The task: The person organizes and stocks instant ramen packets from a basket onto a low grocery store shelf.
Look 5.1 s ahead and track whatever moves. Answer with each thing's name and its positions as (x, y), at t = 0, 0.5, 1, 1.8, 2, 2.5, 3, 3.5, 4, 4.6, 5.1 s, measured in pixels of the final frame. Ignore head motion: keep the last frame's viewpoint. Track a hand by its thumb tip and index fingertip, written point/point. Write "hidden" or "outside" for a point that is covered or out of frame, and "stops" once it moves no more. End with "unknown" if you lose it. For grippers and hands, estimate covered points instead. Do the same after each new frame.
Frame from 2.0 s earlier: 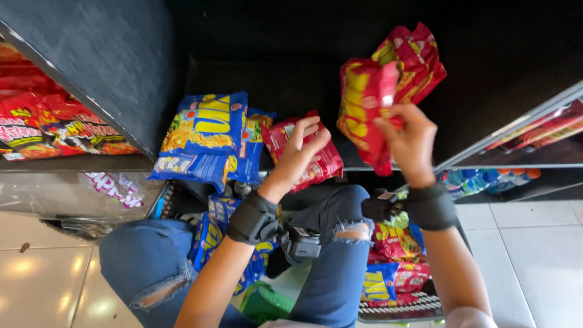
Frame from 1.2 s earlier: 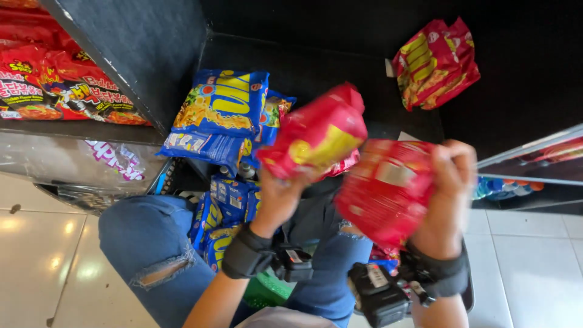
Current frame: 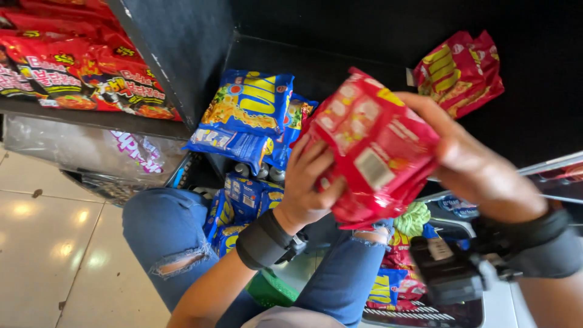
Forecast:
red Jin ramen packet: (351, 217) (384, 187) (340, 71) (270, 15) (257, 5) outside outside outside outside stops
red Jin ramen packet: (372, 148) (375, 126) (337, 19) (278, 48) (263, 50) (249, 50) (246, 50) (257, 40) outside stops
red Jin ramen packet: (339, 136) (339, 136) (339, 136) (339, 136) (339, 136) (368, 146) (354, 150) (371, 117) (328, 62) (326, 84) (315, 85)
left hand: (348, 183)/(343, 181) (342, 169)/(355, 150) (379, 34)/(342, 12) (272, 38)/(265, 16) (258, 48)/(255, 23) (236, 48)/(241, 15) (254, 30)/(244, 6) (275, 21)/(260, 13) (379, 14)/(351, 0) (306, 87)/(298, 71) (325, 71)/(318, 17)
right hand: (438, 147)/(396, 98) (389, 133)/(378, 108) (378, 27)/(384, 3) (278, 65)/(272, 39) (324, 106)/(312, 74) (342, 198)/(336, 157) (331, 195)/(334, 155) (359, 156)/(367, 113) (321, 54)/(338, 26) (334, 103)/(328, 70) (335, 74)/(329, 56)

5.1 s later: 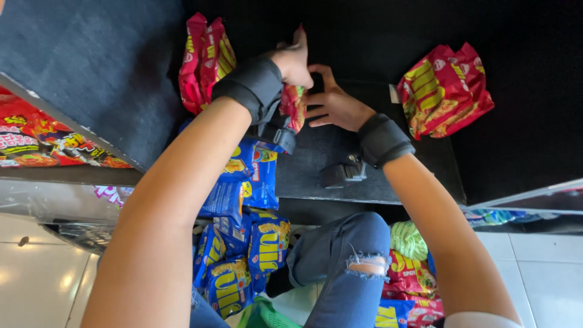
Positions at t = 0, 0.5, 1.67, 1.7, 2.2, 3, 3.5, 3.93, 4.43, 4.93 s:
red Jin ramen packet: (293, 102) (317, 42) (250, 66) (249, 65) (252, 63) (244, 48) stops
pair of red Jin ramen packets: (445, 91) (445, 91) (445, 91) (445, 91) (445, 91) (439, 94) (422, 103) (363, 98) (280, 65) (274, 65)
left hand: (307, 85)/(294, 34) (291, 40)/(277, 26) (234, 58)/(236, 47) (233, 59)/(235, 48) (247, 49)/(232, 20) (422, 73)/(457, 53) (401, 91)/(430, 58) (370, 80)/(363, 19) (260, 60)/(245, 32) (255, 89)/(236, 42)
right hand: (309, 90)/(304, 73) (319, 50)/(321, 5) (255, 70)/(234, 26) (256, 74)/(235, 27) (266, 86)/(256, 25) (427, 95)/(456, 67) (420, 96)/(427, 74) (361, 76)/(362, 54) (271, 102)/(259, 35) (263, 107)/(257, 46)

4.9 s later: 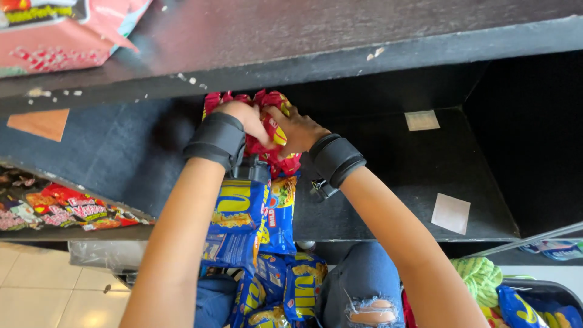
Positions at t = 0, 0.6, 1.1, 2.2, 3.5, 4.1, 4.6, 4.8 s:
red Jin ramen packet: hidden hidden hidden (451, 296) outside (511, 322) (458, 309) (464, 311)
blue Jin ramen packet: (519, 310) (519, 310) hidden (516, 304) hidden outside stops
right hand: (282, 159)/(270, 106) (284, 158)/(279, 99) (507, 291)/(564, 258) (470, 313)/(486, 303) outside outside outside outside

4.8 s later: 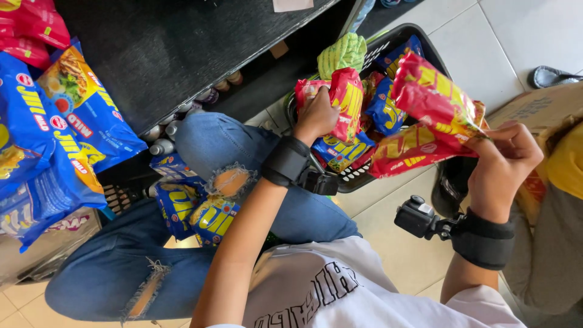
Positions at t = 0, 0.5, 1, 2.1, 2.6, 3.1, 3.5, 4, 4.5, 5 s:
red Jin ramen packet: (346, 102) (328, 81) (322, 80) (293, 97) (297, 103) (299, 100) (309, 99) (312, 105) (366, 82) (343, 98)
red Jin ramen packet: (435, 98) (398, 94) (377, 112) (340, 103) hidden hidden hidden hidden (362, 105) (345, 116)
red Jin ramen packet: (415, 152) (381, 153) (378, 169) (411, 135) (342, 126) (341, 118) (350, 118) (347, 124) (361, 129) (344, 133)
left hand: (337, 109)/(326, 92) (329, 105)/(314, 54) (330, 106)/(331, 121) (312, 112)/(316, 113) (306, 121)/(305, 112) (325, 120)/(320, 124) (325, 127)/(322, 121) (334, 137)/(308, 106) (339, 142)/(322, 86) (329, 145)/(313, 87)
right hand: (477, 142)/(487, 150) (421, 144)/(430, 147) (418, 151)/(425, 152) (453, 142)/(468, 137) (319, 88)/(306, 84) (328, 86)/(313, 82) (371, 134)/(382, 95) (361, 130)/(357, 118) (358, 147)/(397, 96) (352, 149)/(388, 90)

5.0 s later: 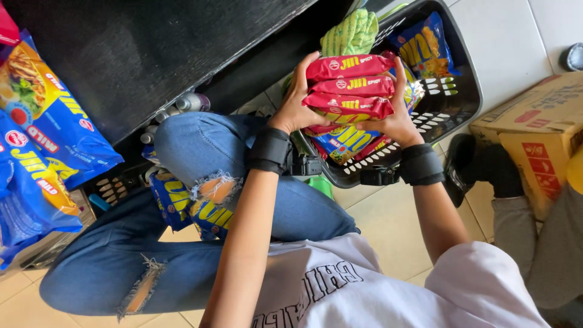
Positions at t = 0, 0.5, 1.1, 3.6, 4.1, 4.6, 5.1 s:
red Jin ramen packet: (350, 66) (349, 65) (382, 50) hidden outside stops
red Jin ramen packet: (352, 86) (349, 82) (431, 98) outside stops
red Jin ramen packet: (349, 107) (347, 104) (435, 138) outside stops
left hand: (332, 120)/(316, 52) (330, 117)/(309, 49) (376, 131)/(349, 6) outside outside outside outside
right hand: (356, 125)/(403, 57) (352, 127)/(351, 100) (429, 135)/(451, 49) unknown

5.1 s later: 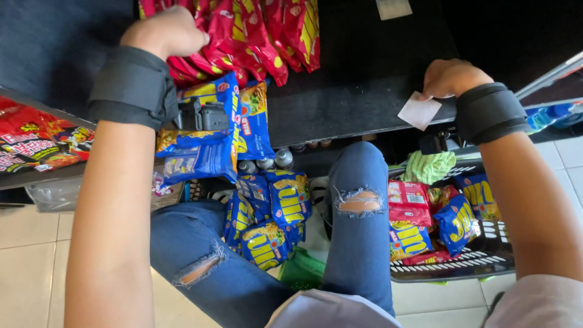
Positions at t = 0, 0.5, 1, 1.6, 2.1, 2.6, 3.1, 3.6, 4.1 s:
red Jin ramen packet: (299, 35) (299, 35) (299, 35) (299, 39) (312, 8) (302, 26) (306, 14) (323, 60) hidden
left hand: (205, 37)/(189, 26) (197, 33)/outside (227, 23)/outside (237, 19)/(227, 5) unknown
right hand: (418, 101)/(426, 90) (405, 122)/(417, 91) (405, 121)/(417, 90) (310, 29)/(304, 10) (246, 10)/(239, 2) outside (304, 4)/outside unknown

